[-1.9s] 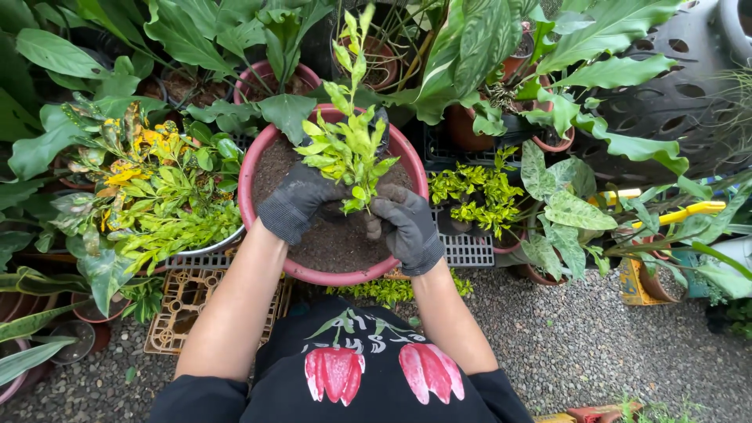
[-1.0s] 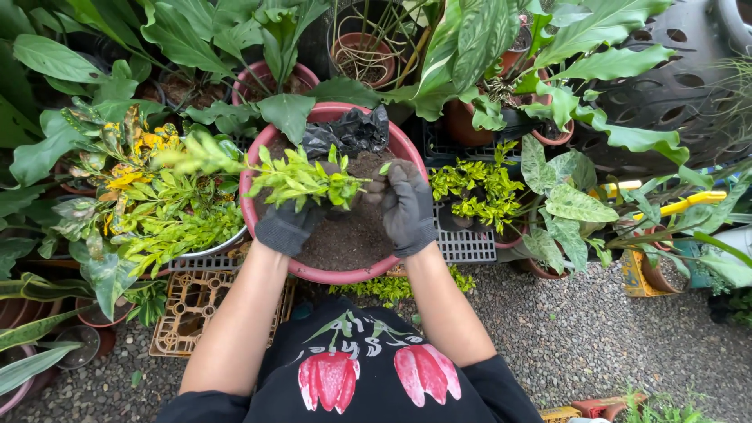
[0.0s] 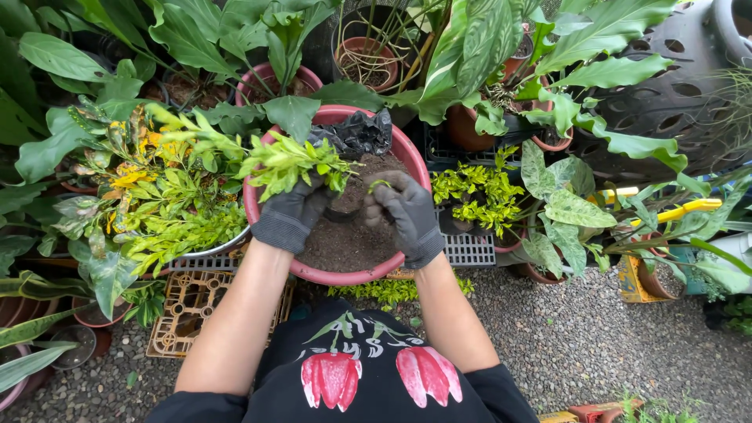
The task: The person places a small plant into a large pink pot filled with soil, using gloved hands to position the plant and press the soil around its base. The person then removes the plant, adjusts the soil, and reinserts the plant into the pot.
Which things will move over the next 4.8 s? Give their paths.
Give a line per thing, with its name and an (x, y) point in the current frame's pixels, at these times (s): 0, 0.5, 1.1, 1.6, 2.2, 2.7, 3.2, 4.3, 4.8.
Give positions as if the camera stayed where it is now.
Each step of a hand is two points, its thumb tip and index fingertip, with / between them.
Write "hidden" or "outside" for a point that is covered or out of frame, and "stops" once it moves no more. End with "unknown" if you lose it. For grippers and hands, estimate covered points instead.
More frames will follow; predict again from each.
yellow-green leafy plant cutting: (282, 160) (293, 163) (244, 136) (276, 145) (287, 156) (293, 147) (281, 154) (262, 143) (287, 142)
left hand: (321, 174)/(313, 151) (330, 188)/(311, 149) (282, 164)/(273, 135) (305, 179)/(300, 142) (319, 173)/(317, 147) (319, 187)/(312, 147) (309, 175)/(313, 154) (296, 168)/(292, 147) (317, 172)/(308, 146)
right hand: (379, 186)/(371, 181) (359, 193)/(358, 198) (399, 190)/(397, 202) (422, 139)/(440, 128) (364, 175)/(362, 170) (346, 189)/(345, 183) (355, 183)/(354, 169) (428, 139)/(441, 135) (354, 184)/(346, 181)

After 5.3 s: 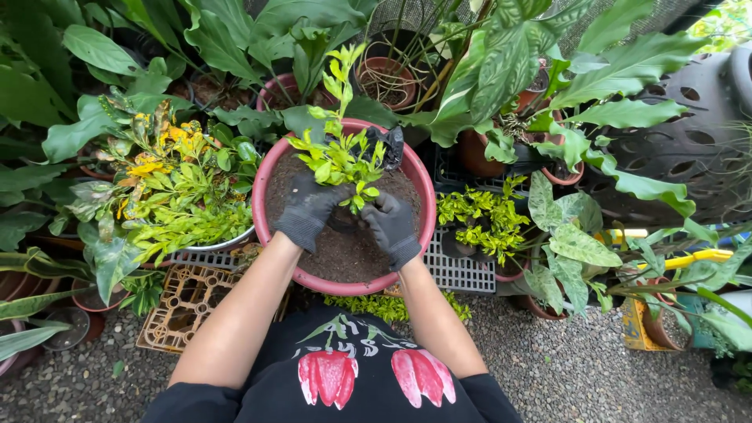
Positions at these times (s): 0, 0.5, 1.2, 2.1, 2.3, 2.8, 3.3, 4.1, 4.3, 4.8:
yellow-green leafy plant cutting: (338, 150) (374, 159) (353, 159) (357, 162) (354, 163) (339, 166) (308, 157) (342, 181) (357, 188) (363, 193)
left hand: (352, 189)/(345, 167) (352, 204)/(360, 188) (373, 210)/(379, 196) (370, 202)/(367, 178) (360, 189)/(356, 172) (347, 194)/(345, 174) (320, 182)/(318, 160) (342, 191)/(341, 180) (346, 197)/(348, 182) (345, 203)/(347, 190)
right hand: (362, 208)/(356, 199) (373, 217)/(363, 219) (361, 229)/(355, 228) (365, 219)/(362, 217) (372, 216)/(366, 202) (380, 226)/(378, 217) (367, 228)/(372, 200) (349, 257)/(376, 211) stops

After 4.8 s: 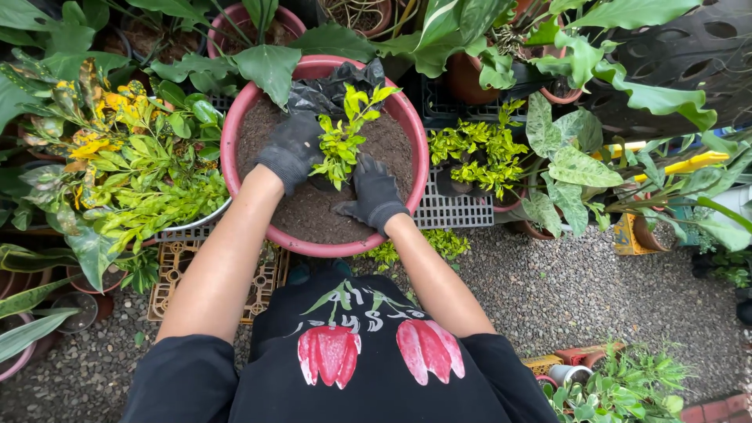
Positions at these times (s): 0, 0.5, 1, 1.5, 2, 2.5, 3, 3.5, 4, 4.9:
yellow-green leafy plant cutting: (344, 137) (335, 141) (341, 134) (337, 130) (339, 120) (338, 123) (348, 148) (364, 158) (334, 194) (337, 192)
small black soil-filled nursery bag: (328, 179) (328, 179) (328, 179) (328, 179) (328, 179) (328, 179) (324, 168) (321, 159) (318, 151) (325, 153)
left hand: (325, 151)/(325, 135) (325, 156)/(321, 136) (333, 157)/(326, 143) (337, 145)/(334, 132) (343, 148)/(334, 138) (334, 154)/(330, 143) (343, 182)/(332, 156) (340, 163)/(342, 137) (332, 179)/(343, 169) (333, 175)/(337, 167)
right hand: (336, 210)/(359, 157) (339, 213)/(356, 159) (335, 211)/(357, 174) (351, 198)/(355, 178) (347, 174)/(352, 150) (347, 161)/(349, 148) (351, 200)/(353, 173) (359, 183)/(358, 176) (344, 135)/(337, 124) (356, 163)/(344, 130)

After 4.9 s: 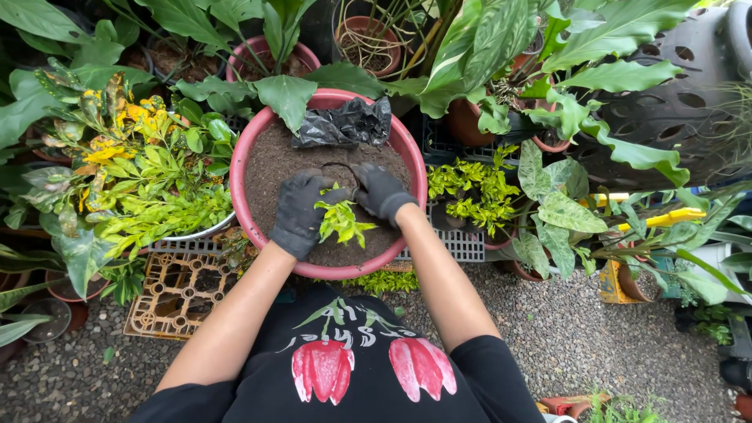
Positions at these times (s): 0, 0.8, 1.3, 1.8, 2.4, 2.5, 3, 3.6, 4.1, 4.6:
yellow-green leafy plant cutting: (341, 219) (336, 227) (343, 182) (337, 149) (340, 140) (338, 139) (341, 138) (348, 163) (362, 161) (364, 151)
small black soil-filled nursery bag: (337, 182) (336, 185) (338, 194) (340, 201) stops
left hand: (338, 202)/(344, 195) (345, 201)/(335, 188) (348, 201)/(337, 182) (347, 186)/(334, 176) (348, 175)/(335, 166) (344, 170)/(334, 163) (343, 171)/(330, 168) (327, 205)/(332, 173) (338, 188)/(346, 161) (339, 177)/(344, 163)
right hand: (358, 193)/(349, 161) (349, 164)/(345, 152) (348, 178)/(344, 165) (365, 199)/(361, 182) (362, 190)/(366, 174) (357, 181)/(363, 167) (351, 217)/(350, 202) (357, 251)/(362, 207) (346, 240)/(344, 228) (356, 202)/(358, 186)

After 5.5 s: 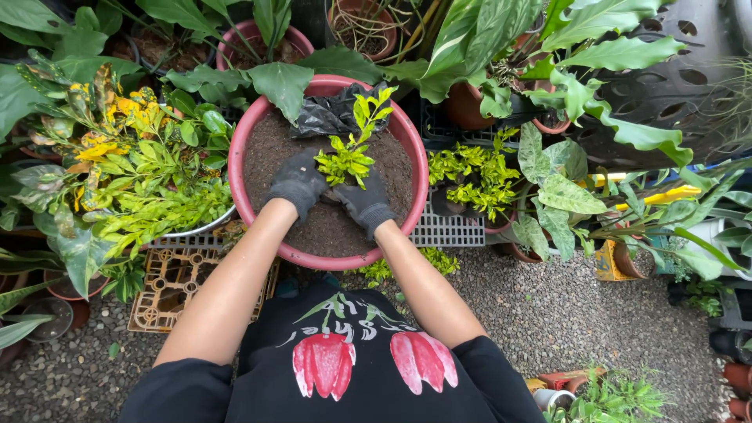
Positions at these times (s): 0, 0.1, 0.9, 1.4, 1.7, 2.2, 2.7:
yellow-green leafy plant cutting: (350, 150) (352, 150) (335, 188) (331, 181) (343, 163) (344, 162) (346, 169)
left hand: (334, 171)/(328, 159) (332, 174)/(323, 159) (336, 182)/(330, 149) (332, 183)/(330, 156) (329, 187)/(329, 155) (317, 163)/(324, 157) (324, 160)/(320, 160)
right hand: (336, 186)/(341, 166) (335, 186)/(338, 167) (351, 192)/(352, 171) (366, 173)/(361, 158) (353, 162)/(352, 157) (342, 157)/(335, 147) (348, 163)/(347, 151)

